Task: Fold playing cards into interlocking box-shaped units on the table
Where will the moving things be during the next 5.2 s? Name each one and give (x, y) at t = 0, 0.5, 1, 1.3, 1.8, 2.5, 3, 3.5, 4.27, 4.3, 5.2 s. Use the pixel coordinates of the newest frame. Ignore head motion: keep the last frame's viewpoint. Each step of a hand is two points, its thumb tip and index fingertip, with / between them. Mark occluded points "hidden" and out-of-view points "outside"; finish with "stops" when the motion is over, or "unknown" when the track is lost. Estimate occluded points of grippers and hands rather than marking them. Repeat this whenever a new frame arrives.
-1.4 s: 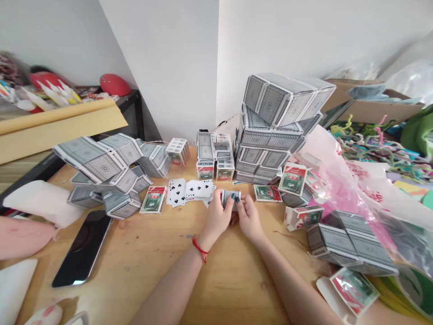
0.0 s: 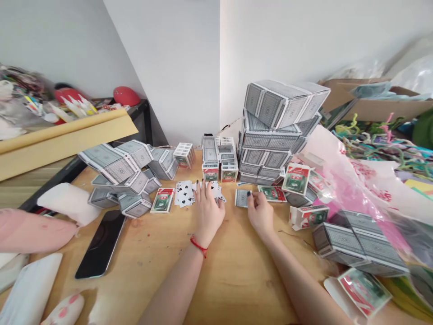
three of spades card: (210, 190) (222, 192) (236, 193) (243, 190) (239, 199) (238, 199) (240, 191) (241, 193) (245, 194) stops
two of spades card: hidden (207, 189) (209, 189) (220, 189) (217, 192) (238, 212) (240, 204) (237, 201) (236, 195) stops
left hand: (217, 199)/(214, 183) (227, 201)/(231, 193) (228, 202)/(229, 188) (224, 197)/(221, 185) (216, 196)/(220, 186) (236, 209)/(244, 212) (237, 212)/(243, 196) (247, 216)/(238, 189) (224, 197)/(220, 185) (221, 195)/(221, 187) (227, 196)/(227, 200)
right hand: (251, 196)/(250, 198) (245, 197)/(242, 195) (246, 198)/(246, 194) (253, 195)/(256, 189) (253, 195)/(252, 198) (247, 196)/(245, 200) (248, 196)/(246, 190) (247, 197)/(245, 196) (245, 198)/(244, 197) (245, 198)/(244, 197) (242, 199)/(239, 197)

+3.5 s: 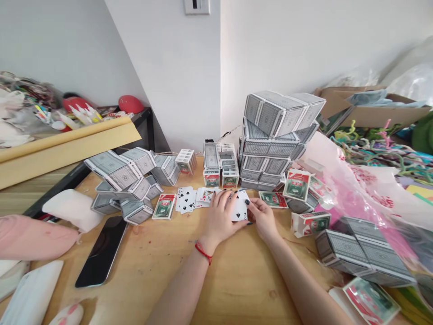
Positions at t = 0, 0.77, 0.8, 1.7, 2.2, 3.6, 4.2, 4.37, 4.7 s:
left hand: (248, 222)/(240, 195) (226, 203)/(222, 192) (223, 201)/(222, 193) (228, 202)/(228, 207) (228, 203)/(227, 209) (225, 204)/(225, 213) (228, 207)/(226, 216) (231, 210)/(230, 217) (234, 209)/(233, 216)
right hand: (248, 203)/(247, 202) (246, 205)/(246, 204) (246, 204)/(246, 203) (243, 205)/(240, 203) (243, 205)/(240, 202) (242, 208)/(239, 207) (243, 208)/(240, 212) (242, 210)/(243, 214) (242, 211)/(243, 215)

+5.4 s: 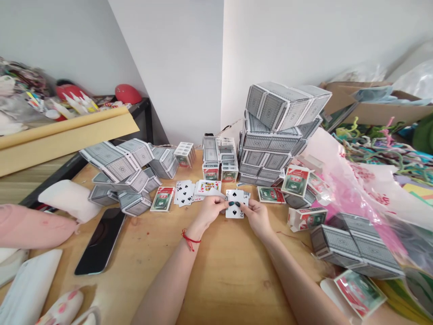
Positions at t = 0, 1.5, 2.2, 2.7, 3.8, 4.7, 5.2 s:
left hand: (232, 203)/(227, 209) (229, 198)/(224, 205) (234, 204)/(228, 208) (235, 202)/(228, 213) (232, 199)/(225, 211) (230, 200)/(227, 209) (240, 210)/(237, 215)

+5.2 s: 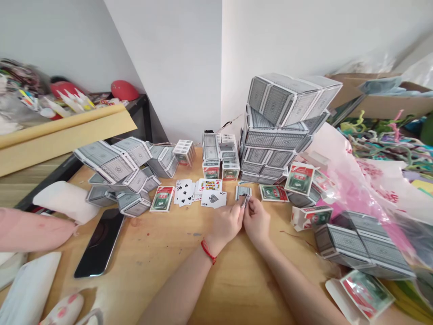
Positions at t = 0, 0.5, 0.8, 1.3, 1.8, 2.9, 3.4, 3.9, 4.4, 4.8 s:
left hand: (242, 210)/(240, 215) (239, 208)/(238, 212) (237, 206)/(237, 212) (237, 207)/(238, 209) (241, 209)/(239, 214) (233, 205)/(233, 207) (236, 206)/(238, 207) (234, 204)/(236, 210) (231, 197)/(227, 209) (229, 198)/(229, 208)
right hand: (245, 205)/(244, 199) (243, 206)/(242, 199) (245, 205)/(244, 198) (246, 205)/(243, 193) (248, 203)/(245, 196) (241, 204)/(236, 199) (242, 206)/(241, 204) (243, 204)/(241, 205) (249, 198)/(246, 208) (243, 202)/(237, 216)

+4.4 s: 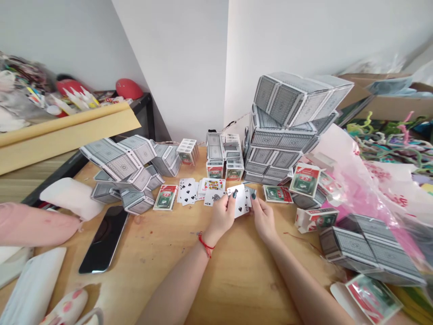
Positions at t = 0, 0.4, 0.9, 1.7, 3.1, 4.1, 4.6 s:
three of spades card: (248, 200) (246, 204) (246, 205) (240, 210) (243, 200) (244, 205) (250, 204)
two of spades card: (239, 200) (238, 204) (239, 207) (232, 211) (235, 203) (238, 208) (242, 205)
left hand: (235, 197)/(230, 209) (233, 198)/(232, 208) (236, 201)/(231, 213) (245, 207)/(246, 204) (232, 195)/(233, 188) stops
right hand: (253, 199)/(249, 209) (247, 202)/(240, 216) (244, 204)/(245, 218) unknown

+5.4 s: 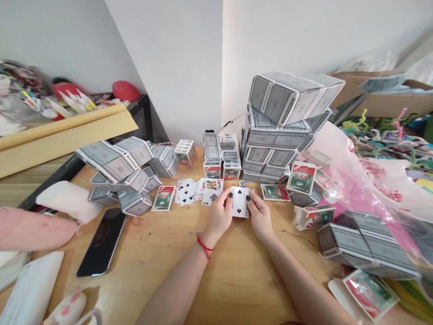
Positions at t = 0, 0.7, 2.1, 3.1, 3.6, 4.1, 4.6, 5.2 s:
three of spades card: (247, 202) (247, 205) (248, 210) (241, 218) (238, 225) (232, 221) (236, 194) (233, 199)
two of spades card: (239, 202) (239, 206) (240, 212) (232, 217) (230, 224) (224, 223) (233, 203) (230, 202)
left hand: (231, 198)/(233, 189) (232, 198)/(234, 197) (232, 201)/(238, 203) (228, 201)/(232, 205) (230, 206)/(232, 211) (231, 206)/(232, 212) (227, 193)/(240, 191) (243, 204)/(240, 199)
right hand: (248, 200)/(246, 191) (247, 201)/(245, 197) (246, 203)/(246, 201) (241, 203)/(234, 208) (237, 210)/(229, 213) (235, 217)/(229, 216) (242, 203)/(239, 197) (238, 206)/(232, 207)

